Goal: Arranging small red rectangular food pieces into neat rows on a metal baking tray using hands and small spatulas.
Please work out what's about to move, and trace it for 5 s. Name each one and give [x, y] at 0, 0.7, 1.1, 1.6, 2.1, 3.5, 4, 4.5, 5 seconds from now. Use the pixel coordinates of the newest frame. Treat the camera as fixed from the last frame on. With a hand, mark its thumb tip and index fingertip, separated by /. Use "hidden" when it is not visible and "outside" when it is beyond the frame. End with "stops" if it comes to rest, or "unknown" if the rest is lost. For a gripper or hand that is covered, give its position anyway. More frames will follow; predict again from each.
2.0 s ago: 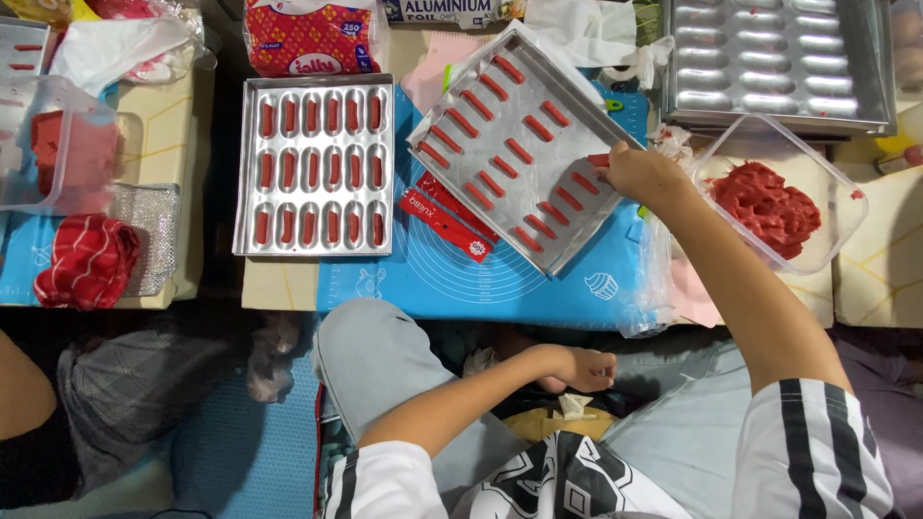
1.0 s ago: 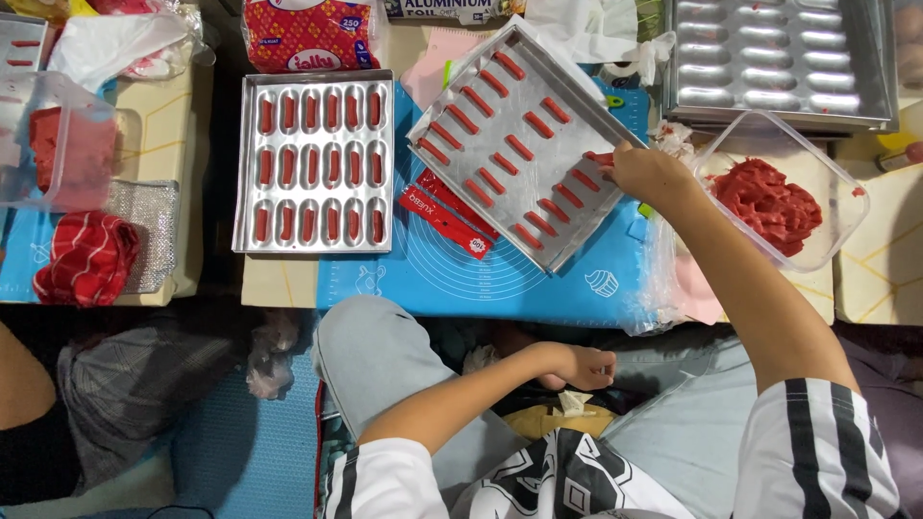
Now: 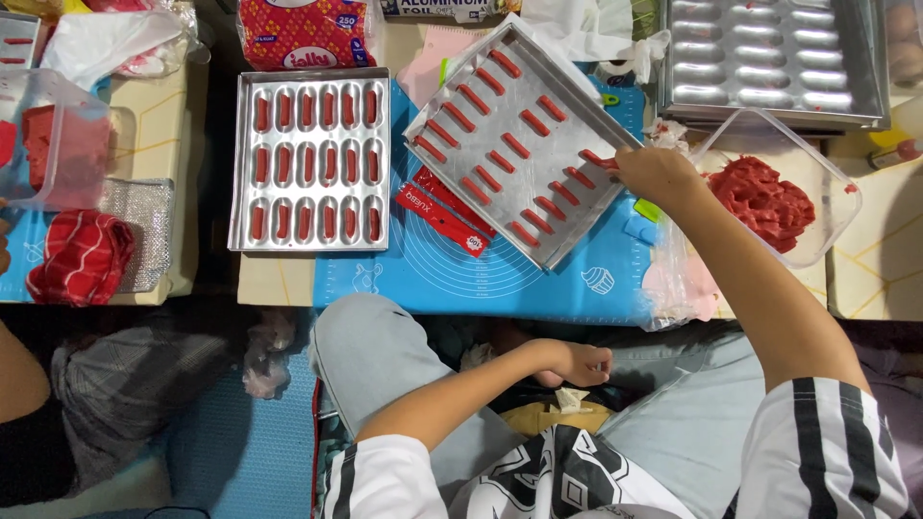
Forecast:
flat metal baking tray with red dough strips: [519, 144] [519, 144] [519, 144] [519, 144] [498, 147] [515, 162] [530, 186] [528, 184] [517, 166]
clear plastic piping bag: [672, 235] [675, 234] [679, 234] [689, 260] [822, 226] [862, 246] stops
blue spatula with clear handle: [643, 231] [643, 231] [643, 231] [643, 231] [643, 231] hidden [666, 257] [709, 256] [644, 292]
pink plastic dough scraper: [688, 287] [688, 287] [688, 287] [688, 287] [688, 287] [625, 293] [619, 295] stops
red dough strip: [596, 160] [596, 160] [598, 159] [589, 165] [573, 181] [607, 237] [606, 264] [604, 254] [611, 233]
red dough strip: [580, 177] [580, 177] [580, 177] [580, 177] [561, 197] [585, 252] [581, 276] [583, 267] [589, 247]
red dough strip: [565, 193] [565, 193] [565, 193] [565, 193] [543, 208] [557, 262] [552, 281] [557, 273] [562, 256]
left hand: [606, 381]/[602, 377] [605, 378]/[602, 373] [603, 339]/[595, 338] [495, 226]/[476, 230] [465, 217]/[448, 198] [422, 207]/[440, 194] [414, 212]/[433, 197] [418, 214]/[438, 198] [423, 216]/[445, 200]
right hand: [645, 174]/[637, 166] [628, 173]/[633, 173] [626, 172]/[639, 176] [639, 187]/[662, 188] [757, 169]/[762, 149] [607, 312]/[606, 281] [679, 285]/[683, 266] [715, 288]/[732, 254] [669, 320]/[668, 283]

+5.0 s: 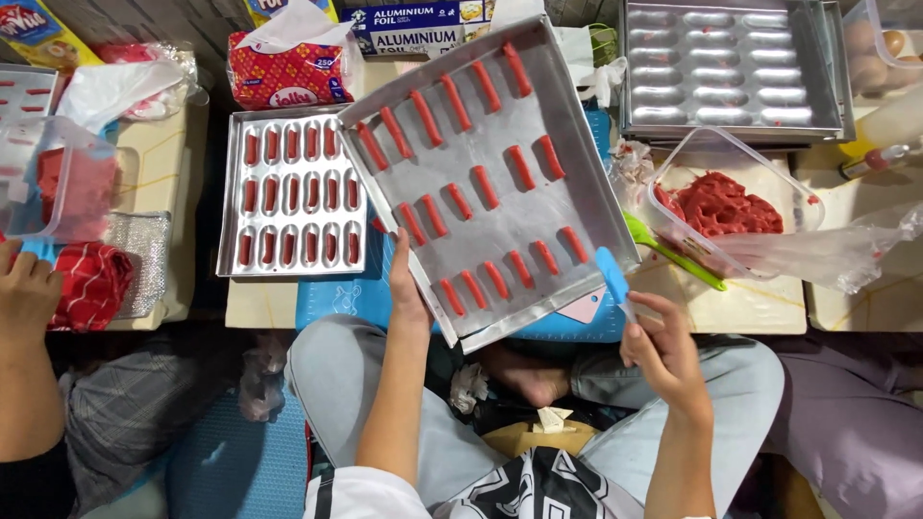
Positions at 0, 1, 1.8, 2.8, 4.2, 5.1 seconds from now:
blue spatula with clear handle: [625, 303] [600, 295] [603, 287] [629, 279] [641, 255] [629, 310]
left hand: [397, 235]/[420, 219] [406, 238]/[428, 223] [412, 236]/[436, 224] [384, 276]/[405, 257] [374, 279]/[392, 257] [401, 238]/[413, 213]
right hand: [637, 328]/[635, 291] [613, 308]/[601, 282] [617, 303]/[606, 276] [643, 299]/[635, 264] [651, 277]/[657, 262] [659, 370]/[643, 339]

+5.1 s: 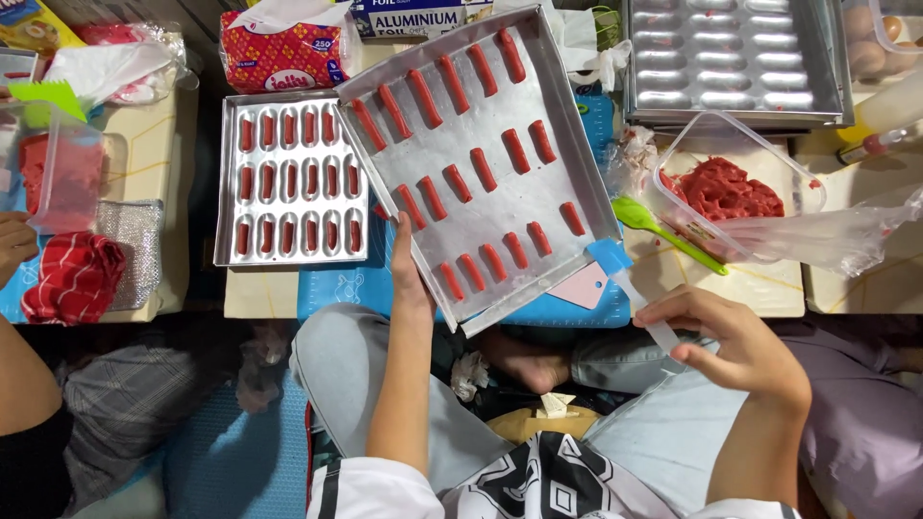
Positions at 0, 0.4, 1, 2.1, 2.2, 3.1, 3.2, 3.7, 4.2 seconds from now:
blue spatula with clear handle: [633, 294] [637, 294] [575, 283] [599, 290] [602, 290] [620, 285] [625, 285] [638, 269] [637, 269]
red dough strip: [573, 219] [579, 218] [582, 221] [582, 225] [582, 226] [589, 231] [588, 229] hidden hidden
red dough strip: [539, 239] [542, 239] [542, 239] [547, 239] [549, 239] [557, 240] stops
left hand: [404, 222]/[414, 198] [398, 222]/[411, 199] [399, 223]/[412, 203] [397, 222]/[422, 208] stops
right hand: [668, 352]/[650, 323] [648, 330]/[687, 342] [598, 332]/[593, 324] [639, 332]/[620, 320] [643, 330]/[622, 320] [675, 322]/[653, 309] [690, 321]/[669, 310] [709, 309]/[695, 297] [696, 315]/[685, 302]

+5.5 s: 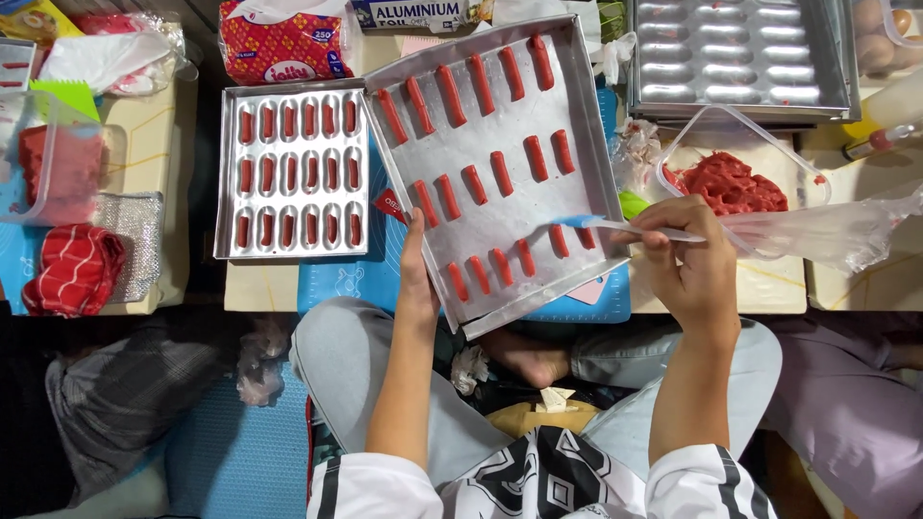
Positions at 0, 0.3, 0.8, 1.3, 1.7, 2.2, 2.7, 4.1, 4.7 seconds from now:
blue spatula with clear handle: [629, 228] [614, 232] [644, 264] [650, 269] [656, 273] [648, 295] [622, 299] [574, 284] [564, 282]
red dough strip: [586, 236] [586, 234] [596, 212] [594, 207] [594, 204] [589, 214] [588, 216] [596, 200] [598, 203]
red dough strip: [558, 241] [558, 242] [560, 222] [561, 220] [563, 219] [562, 228] [560, 229] [568, 216] [570, 219]
red dough strip: [525, 258] [525, 257] [528, 251] [526, 245] [526, 243] [525, 247] [524, 248] [528, 238] [527, 239]
right hand: [647, 235]/[647, 224] [632, 242]/[629, 232] [704, 294]/[709, 281] [710, 300]/[716, 290] [719, 307]/[724, 295] [696, 346]/[681, 324] [656, 344]/[637, 322] [635, 345]/[612, 332] [612, 346]/[594, 335]

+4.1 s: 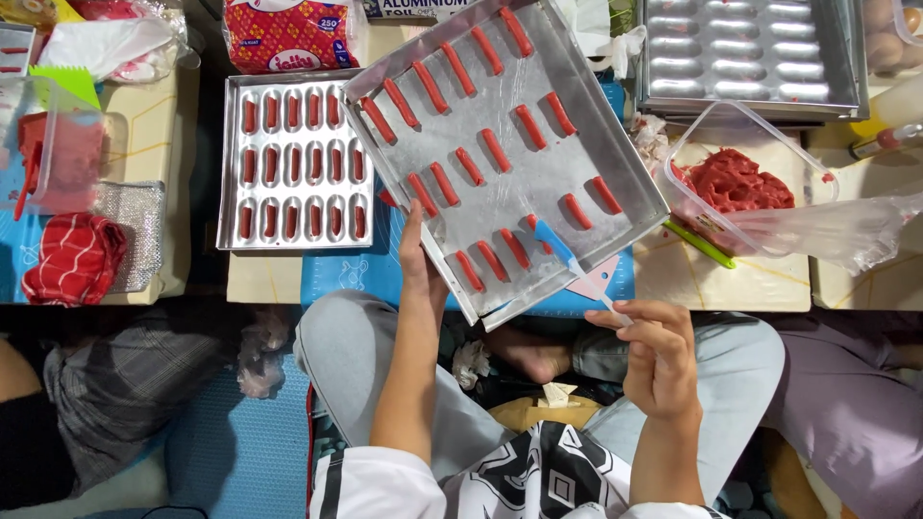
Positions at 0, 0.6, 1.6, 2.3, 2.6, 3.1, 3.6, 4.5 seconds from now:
blue spatula with clear handle: [586, 278] [575, 277] [562, 294] [558, 293] [558, 286] [571, 281] [615, 282] [608, 286]
red dough strip: [606, 195] [607, 197] [599, 185] [595, 181] [593, 183] [591, 206] [597, 217] [597, 208]
red dough strip: [577, 211] [579, 213] [572, 203] [569, 198] [569, 200] [568, 218] stops
left hand: [408, 206]/[431, 192] [411, 209]/[433, 196] [413, 205]/[426, 188] [416, 204]/[428, 184] [422, 206]/[437, 188] [429, 212]/[440, 193] [420, 210]/[442, 200] [415, 204]/[438, 195]
right hand: [647, 341]/[623, 328] [623, 342]/[604, 330] [594, 351]/[584, 334] [570, 351]/[562, 331] [569, 340]/[561, 322] [594, 323]/[588, 309] [660, 309]/[641, 302] [643, 323]/[629, 308]

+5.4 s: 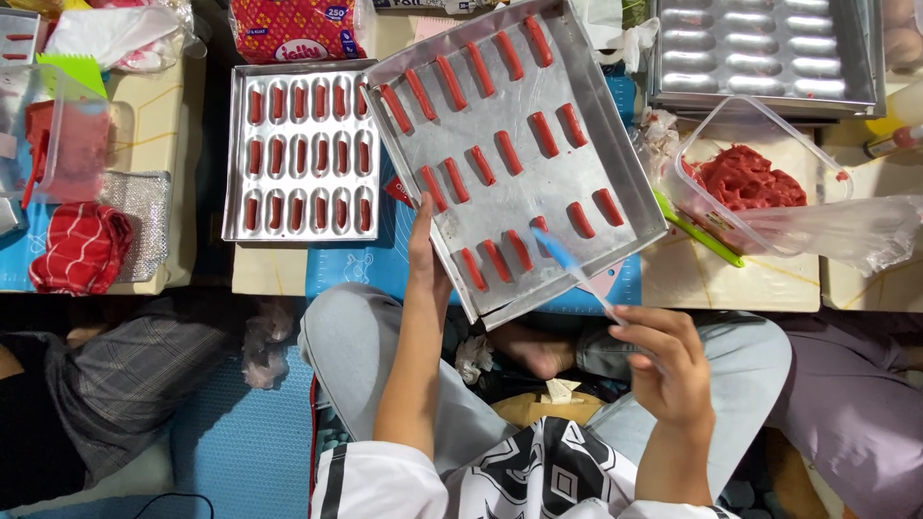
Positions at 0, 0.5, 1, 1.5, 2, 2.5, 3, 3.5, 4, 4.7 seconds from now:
flat metal baking tray with red dough strips: [511, 156] [508, 151] [508, 150] [505, 146] [509, 147] [501, 143] [501, 140] [537, 151] [540, 153] [458, 165]
blue spatula with clear handle: [590, 287] [610, 292] [603, 303] [564, 284] [561, 284] [572, 286] [571, 299] [567, 253] [574, 243] [653, 380]
red dough strip: [609, 208] [609, 202] [607, 203] [611, 180] [613, 184] [604, 178] [608, 172] [634, 219] [625, 221] [559, 194]
red dough strip: [581, 221] [580, 216] [580, 216] [582, 197] [584, 201] [579, 195] [581, 190] [603, 232] [597, 229] [534, 211]
red dough strip: [542, 235] [543, 230] [543, 233] [550, 219] [551, 220] [547, 215] [549, 212] hidden hidden [502, 233]
left hand: [421, 203]/[441, 192] [423, 200]/[437, 187] [427, 200]/[438, 186] [424, 201]/[437, 184] [424, 200]/[441, 183] [427, 202]/[445, 184] [424, 202]/[440, 184] [450, 215]/[472, 207] [456, 218]/[476, 205] [379, 219]/[394, 195]
right hand: [632, 357]/[613, 324] [652, 334]/[645, 324] [653, 354]/[646, 341] [582, 342]/[569, 332] [582, 341]/[577, 336] [594, 338]/[589, 335] [596, 356]/[595, 352] [573, 306]/[571, 291] [589, 285]/[586, 268] [761, 381]/[727, 378]

